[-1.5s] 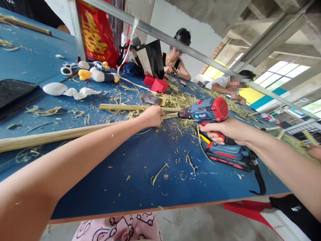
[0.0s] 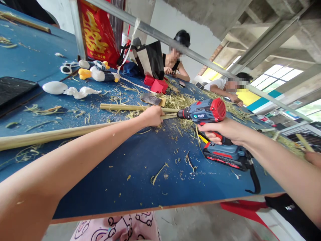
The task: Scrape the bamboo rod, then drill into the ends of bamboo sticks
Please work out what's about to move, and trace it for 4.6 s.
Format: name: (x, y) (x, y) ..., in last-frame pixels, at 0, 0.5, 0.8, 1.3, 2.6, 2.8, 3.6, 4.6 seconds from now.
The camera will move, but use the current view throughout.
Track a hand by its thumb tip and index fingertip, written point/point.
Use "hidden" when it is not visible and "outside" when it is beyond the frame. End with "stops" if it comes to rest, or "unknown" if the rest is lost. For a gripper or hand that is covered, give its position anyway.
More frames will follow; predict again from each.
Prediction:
red and blue cordless drill: (213, 123) (213, 122) (212, 122) (213, 121) (208, 121) (208, 121) (211, 122) (224, 123)
left hand: (161, 122)/(161, 121) (161, 122)/(160, 122) (161, 122)/(160, 121) (161, 122)/(161, 121) (161, 121)/(162, 120) (161, 121)/(162, 120) (161, 121)/(161, 121) (154, 122)/(155, 120)
right hand: (196, 129)/(201, 130) (196, 129)/(201, 130) (196, 129)/(202, 130) (197, 129)/(203, 129) (191, 128)/(205, 129) (191, 129)/(205, 129) (194, 129)/(207, 131) (208, 126)/(214, 133)

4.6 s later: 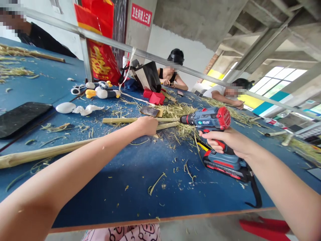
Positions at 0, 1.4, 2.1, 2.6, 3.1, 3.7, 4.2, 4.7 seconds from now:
red and blue cordless drill: (215, 131) (219, 131) (219, 131) (221, 130) (214, 131) (207, 133) stops
long bamboo stick: (90, 143) (125, 132) (132, 131) (139, 129) (116, 134) stops
left hand: (152, 133)/(154, 130) (150, 132)/(148, 132) (146, 133)/(146, 130) (151, 133)/(154, 127) (160, 130)/(158, 128) stops

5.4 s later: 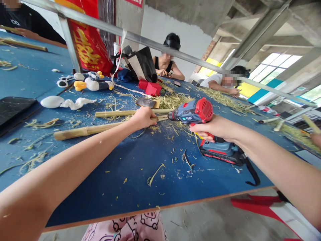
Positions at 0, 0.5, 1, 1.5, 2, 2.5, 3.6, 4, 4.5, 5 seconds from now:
red and blue cordless drill: (204, 123) (203, 123) (202, 123) (202, 123) (201, 124) stops

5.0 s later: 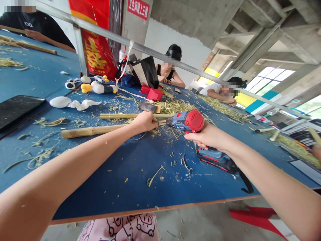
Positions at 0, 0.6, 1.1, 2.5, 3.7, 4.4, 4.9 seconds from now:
red and blue cordless drill: (197, 130) (204, 130) (210, 130) (202, 129) (200, 134) stops
long bamboo stick: (116, 127) (112, 129) (135, 128) hidden (139, 125) stops
left hand: (156, 126)/(155, 126) (153, 126)/(154, 124) (149, 129)/(151, 122) unknown

